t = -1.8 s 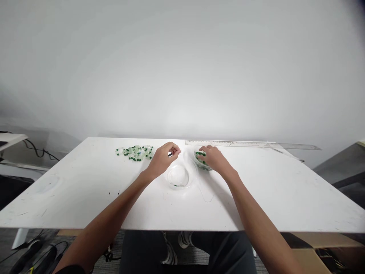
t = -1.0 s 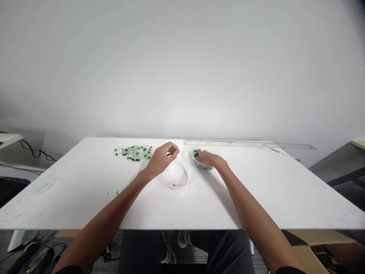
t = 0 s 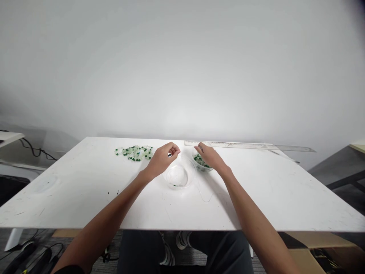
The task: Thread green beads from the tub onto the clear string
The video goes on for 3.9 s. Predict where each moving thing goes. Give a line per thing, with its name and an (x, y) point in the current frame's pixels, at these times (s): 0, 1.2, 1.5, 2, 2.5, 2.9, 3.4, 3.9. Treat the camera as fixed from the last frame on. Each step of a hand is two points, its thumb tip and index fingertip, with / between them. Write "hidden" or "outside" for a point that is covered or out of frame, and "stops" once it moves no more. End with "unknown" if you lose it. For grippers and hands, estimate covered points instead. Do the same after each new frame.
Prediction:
pale translucent bead: (195, 147) (194, 147) (195, 146) (195, 146) (189, 147) (185, 149) (184, 152) (185, 152)
right hand: (196, 147)/(199, 153) (196, 147)/(197, 151) (198, 148)/(195, 149) (200, 149)/(196, 149) (194, 147)/(191, 149) (190, 150)/(186, 149) stops

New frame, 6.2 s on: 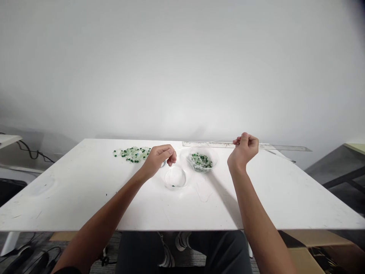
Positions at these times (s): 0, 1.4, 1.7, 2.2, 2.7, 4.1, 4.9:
clear string: (197, 155) (193, 173) (193, 172) (193, 173) hidden (193, 173) (193, 173)
left hand: (173, 151)/(173, 161) (185, 158)/(185, 156) (179, 153)/(181, 153) (177, 151)/(178, 152) unknown
right hand: (248, 133)/(244, 137) (187, 156)/(188, 160) (195, 154)/(194, 154) (197, 163)/(194, 157) (195, 155)/(198, 158) (189, 152)/(187, 151) (189, 152)/(185, 150)

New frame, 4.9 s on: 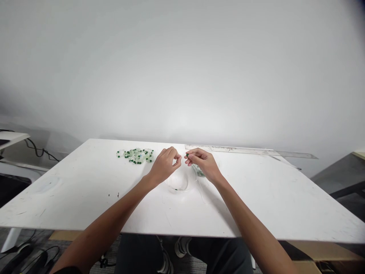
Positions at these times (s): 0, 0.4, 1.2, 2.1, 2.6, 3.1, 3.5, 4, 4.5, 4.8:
clear string: (195, 177) (195, 177) (195, 176) (195, 177) (195, 177) (194, 176) (195, 177) (195, 177) (195, 177) (193, 166)
dark green bead: (185, 157) (186, 158) (186, 157) (186, 158) (184, 158) (185, 158) (184, 158) (184, 157) (182, 164) (181, 168)
left hand: (177, 158)/(177, 162) (177, 158)/(177, 162) (177, 158)/(177, 161) (177, 158)/(177, 161) (178, 158)/(178, 161) (178, 158)/(178, 161) (178, 158)/(179, 161) (181, 159)/(182, 160) (184, 162)/(184, 163) (176, 161)/(178, 161)
right hand: (191, 156)/(187, 154) (190, 156)/(188, 155) (190, 156)/(187, 155) (190, 156)/(188, 155) (189, 157)/(186, 156) (189, 157)/(186, 156) (188, 158)/(186, 157) (189, 157)/(186, 155) (188, 159)/(188, 162) (206, 146)/(205, 148)

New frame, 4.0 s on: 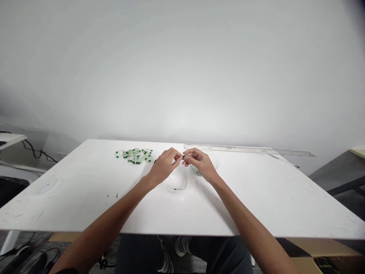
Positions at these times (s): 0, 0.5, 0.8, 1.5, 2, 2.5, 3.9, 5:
clear string: (193, 176) (194, 176) (192, 165) (202, 147) (200, 150) (192, 166) (193, 179) (193, 180)
dark green bead: (183, 157) (181, 163) (179, 167) (176, 178) (168, 184) stops
left hand: (180, 158)/(181, 159) (183, 161)/(182, 162) (175, 160)/(176, 160) (174, 154)/(176, 160) (169, 147)/(170, 156) (168, 150)/(167, 147) (180, 156)/(179, 158) (180, 157)/(180, 158)
right hand: (187, 157)/(185, 155) (186, 158)/(187, 162) (205, 145)/(204, 148) (242, 138)/(240, 141) (240, 138)/(238, 141) (201, 150)/(201, 153) (195, 165)/(196, 163) (194, 155)/(193, 154)

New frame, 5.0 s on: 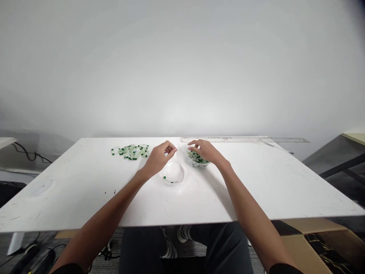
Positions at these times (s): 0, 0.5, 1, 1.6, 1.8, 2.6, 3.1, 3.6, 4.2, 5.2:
clear string: (189, 172) (189, 172) (189, 171) (190, 168) (189, 169) (189, 169) (189, 168) (189, 168) (189, 166) (197, 139)
pale translucent bead: hidden hidden hidden (184, 147) (181, 148) (179, 150) (179, 150) (179, 152) (175, 153) hidden
left hand: (175, 150)/(175, 152) (175, 150)/(175, 151) (175, 150)/(176, 151) (175, 152)/(174, 154) (175, 152)/(174, 155) (175, 153)/(174, 156) (176, 154)/(175, 157) (178, 153)/(176, 156) (180, 154)/(177, 152) (167, 151)/(168, 155)
right hand: (190, 147)/(189, 147) (199, 150)/(189, 144) (195, 157)/(195, 158) (188, 145)/(186, 145) (187, 146)/(184, 145) (186, 146)/(183, 146) (185, 147)/(182, 145) (183, 149)/(182, 148) (183, 149)/(184, 151) (236, 128)/(233, 130)

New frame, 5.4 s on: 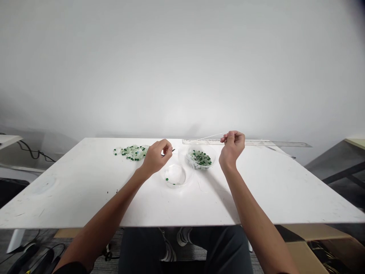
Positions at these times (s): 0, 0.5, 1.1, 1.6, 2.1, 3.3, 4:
clear string: (198, 141) (196, 143) (192, 148) (190, 159) (190, 169) (189, 171) (190, 172)
left hand: (170, 149)/(170, 152) (165, 145)/(165, 149) (168, 142)/(166, 147) (167, 147)/(164, 143) (181, 155)/(181, 159) (177, 150)/(176, 153) (177, 150)/(176, 153)
right hand: (233, 132)/(231, 134) (239, 131)/(236, 134) (220, 132)/(219, 134) (198, 143)/(198, 146) (187, 152)/(186, 154) (193, 162)/(193, 160) (193, 156)/(194, 156)

